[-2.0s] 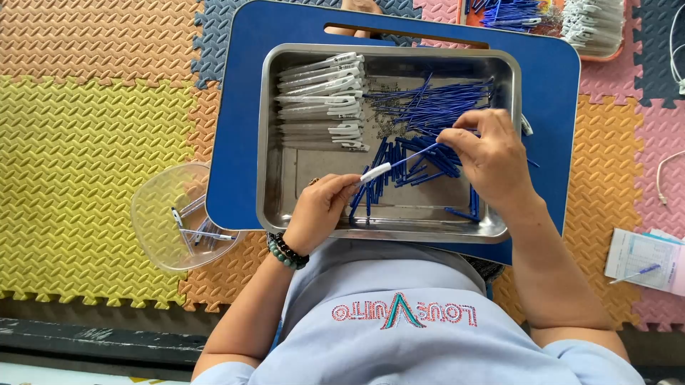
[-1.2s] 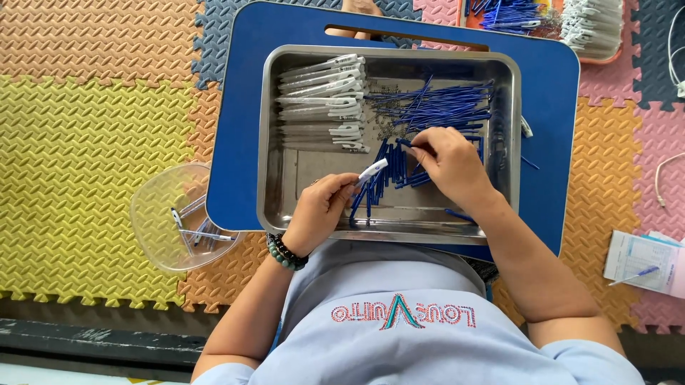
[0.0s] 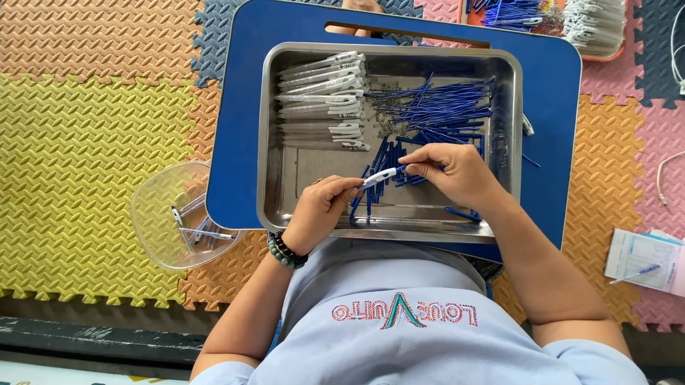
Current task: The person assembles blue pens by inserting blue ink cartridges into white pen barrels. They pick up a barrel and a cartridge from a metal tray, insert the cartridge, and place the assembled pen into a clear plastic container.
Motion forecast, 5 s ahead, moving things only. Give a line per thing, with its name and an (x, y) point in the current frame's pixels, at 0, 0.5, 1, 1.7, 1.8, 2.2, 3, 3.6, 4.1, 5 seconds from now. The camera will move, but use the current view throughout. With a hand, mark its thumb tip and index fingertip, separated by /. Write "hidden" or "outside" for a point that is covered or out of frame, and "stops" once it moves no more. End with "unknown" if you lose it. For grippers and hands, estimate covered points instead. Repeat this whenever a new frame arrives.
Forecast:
white pen barrel: (368, 183) (370, 182) (371, 184) (364, 176) (333, 161) (164, 183) hidden hidden hidden hidden
white pen barrel: hidden hidden hidden hidden hidden hidden (333, 151) (365, 178) (368, 182) (358, 172)
blue pen plunger: (402, 168) (398, 171) (395, 167) (391, 161) (356, 144) (173, 164) hidden hidden hidden hidden
left hand: (353, 189)/(363, 183) (355, 190)/(364, 185) (358, 192)/(364, 186) (348, 187)/(356, 179) (318, 181)/(325, 171) (160, 204)/(162, 195) (322, 145)/(322, 148) (360, 190)/(358, 180) (363, 194)/(362, 183) (353, 185)/(356, 165)
right hand: (408, 166)/(402, 162) (397, 169)/(396, 173) (396, 164)/(405, 185) (408, 146)/(412, 166) (425, 133)/(426, 132) (423, 128)/(424, 129) (407, 136)/(403, 131) (397, 162)/(394, 159) (397, 171)/(391, 167) (443, 144)/(441, 145)

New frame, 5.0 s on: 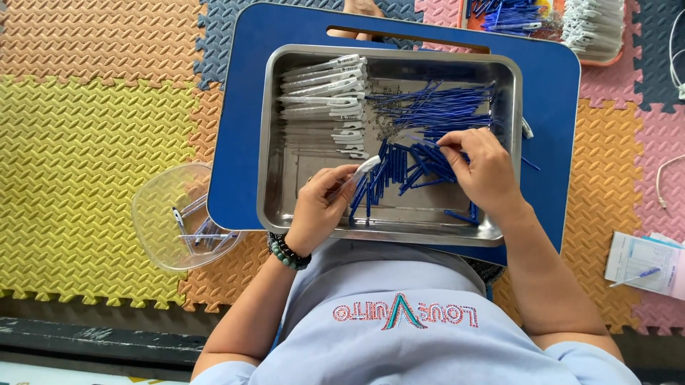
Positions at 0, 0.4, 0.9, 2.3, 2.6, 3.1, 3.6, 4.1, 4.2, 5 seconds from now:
white pen barrel: (358, 173) (359, 174) (362, 179) (365, 182) (367, 185) (370, 186) (370, 186) (371, 187) (364, 180) hidden
thin blue ink cartridge: (433, 143) (407, 161) hidden hidden hidden hidden hidden hidden hidden hidden
left hand: (353, 186)/(356, 167) (353, 187)/(356, 168) (357, 189)/(361, 175) (355, 192)/(360, 181) (358, 193)/(363, 184) (361, 195)/(364, 185) (361, 195)/(364, 187) (361, 195)/(365, 187) (352, 190)/(355, 182) (272, 157)/(281, 152)
right hand: (442, 145)/(440, 147) (426, 160)/(423, 158) (419, 146)/(408, 136) (412, 163)/(413, 157) (405, 172)/(405, 167) (400, 175)/(397, 171) (398, 178)/(398, 179) (397, 180)/(397, 178) (400, 171)/(400, 169) (410, 147)/(414, 143)

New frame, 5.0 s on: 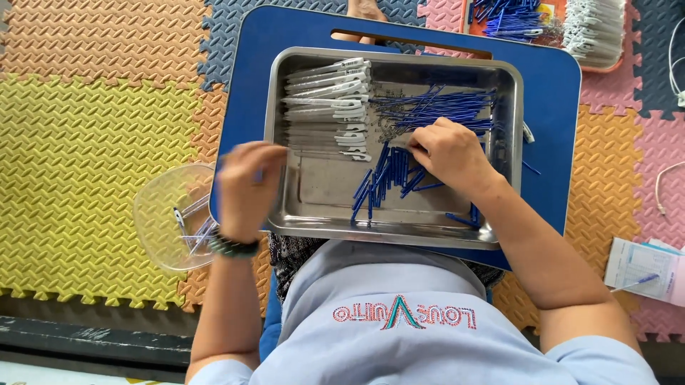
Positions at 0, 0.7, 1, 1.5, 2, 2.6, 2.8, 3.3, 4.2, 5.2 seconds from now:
white pen barrel: (334, 155) (364, 178) (368, 183) (364, 184) (361, 173) (363, 176) (365, 179) (335, 162) (368, 175) (381, 196)
thin blue ink cartridge: hidden hidden hidden (447, 131) (445, 136) (417, 159) (418, 152) hidden hidden hidden
left hand: (275, 157)/(284, 152) (355, 185)/(357, 178) (358, 192)/(360, 183) (355, 192)/(362, 185) (351, 187)/(355, 178) (352, 189)/(358, 179) (354, 189)/(360, 181) (333, 175)/(336, 167) (356, 190)/(359, 183) (362, 212)/(367, 203)
right hand: (412, 149)/(416, 146) (410, 165)/(407, 162) (407, 171)/(404, 170) (462, 130)/(459, 126) (459, 136)/(458, 134) (440, 155)/(437, 155) (442, 138)/(432, 139) (361, 206)/(355, 198) (420, 189)/(427, 184) (421, 205)/(418, 188)

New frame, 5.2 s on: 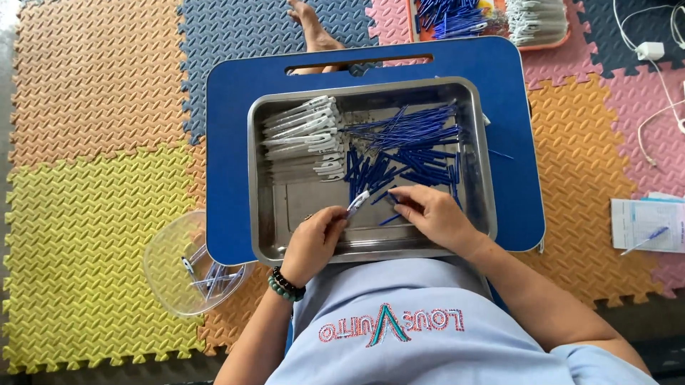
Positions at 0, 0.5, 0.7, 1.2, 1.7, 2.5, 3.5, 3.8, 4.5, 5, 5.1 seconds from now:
blue pen plunger: (393, 197) (374, 193) (374, 193) (375, 195) (380, 194) (379, 193) (378, 195) (377, 195) hidden hidden hidden
right hand: (395, 206)/(389, 191) (378, 199)/(372, 189) (382, 194)/(373, 189) (376, 196)/(378, 191) (388, 189)/(384, 187) (387, 188)/(386, 190) (377, 194)/(379, 194) (379, 194)/(381, 193) (372, 194)/(382, 207) (374, 188)/(388, 210) (374, 190)/(390, 212)

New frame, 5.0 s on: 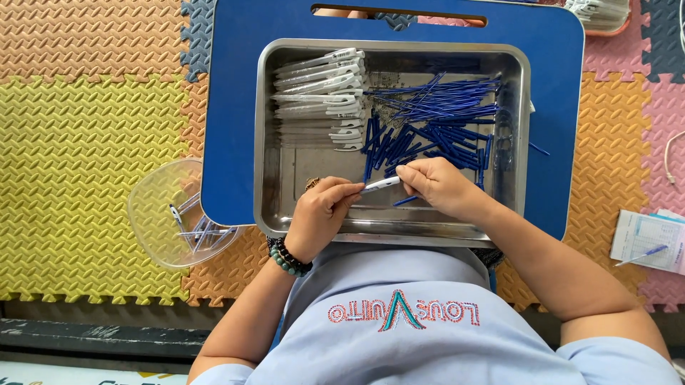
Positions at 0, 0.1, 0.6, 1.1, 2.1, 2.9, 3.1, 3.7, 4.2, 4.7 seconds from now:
white pen barrel: (371, 187) (371, 187) (191, 151) hidden hidden hidden hidden hidden hidden hidden
white pen barrel: hidden hidden hidden hidden (379, 151) (370, 140) (369, 139) (373, 147) stops
thin blue ink cartridge: hidden hidden hidden hidden hidden (422, 103) (427, 104) (438, 108) (434, 105) hidden
left hand: (357, 193)/(362, 188) (358, 193)/(361, 189) (182, 171)/(182, 163) (220, 138)/(220, 126) (361, 165)/(369, 155) (357, 162)/(366, 148) (356, 160)/(364, 147) (361, 169)/(369, 153) stops
right hand: (399, 165)/(411, 192) (398, 167)/(412, 194) (398, 118)/(403, 116) (388, 118)/(393, 116) (417, 119)/(421, 114) (434, 108)/(435, 98) (438, 105)/(441, 99) (484, 68)/(485, 75) (478, 69)/(478, 74) (420, 126)/(421, 111)

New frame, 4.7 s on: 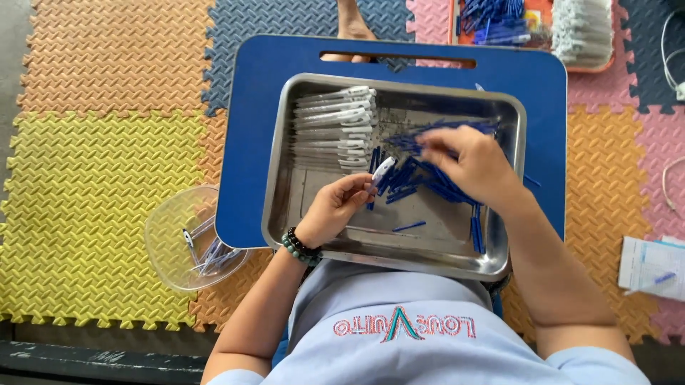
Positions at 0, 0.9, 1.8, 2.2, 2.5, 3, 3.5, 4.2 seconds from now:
white pen barrel: (378, 176) (377, 176) (385, 183) (388, 185) (389, 182) (388, 183) (387, 184) (313, 149)
left hand: (366, 193)/(375, 177) (367, 195)/(375, 179) (373, 203)/(382, 183) (372, 205)/(382, 186) (373, 202)/(381, 186) (373, 201)/(380, 188) (374, 203)/(379, 188) (323, 175)/(322, 152)
right hand: (418, 153)/(419, 140) (425, 159)/(421, 153) (420, 156)/(418, 157) (427, 144)/(424, 142) (418, 153)/(413, 149) (412, 158)/(404, 157) (408, 161)/(402, 165) (400, 160)/(394, 154)

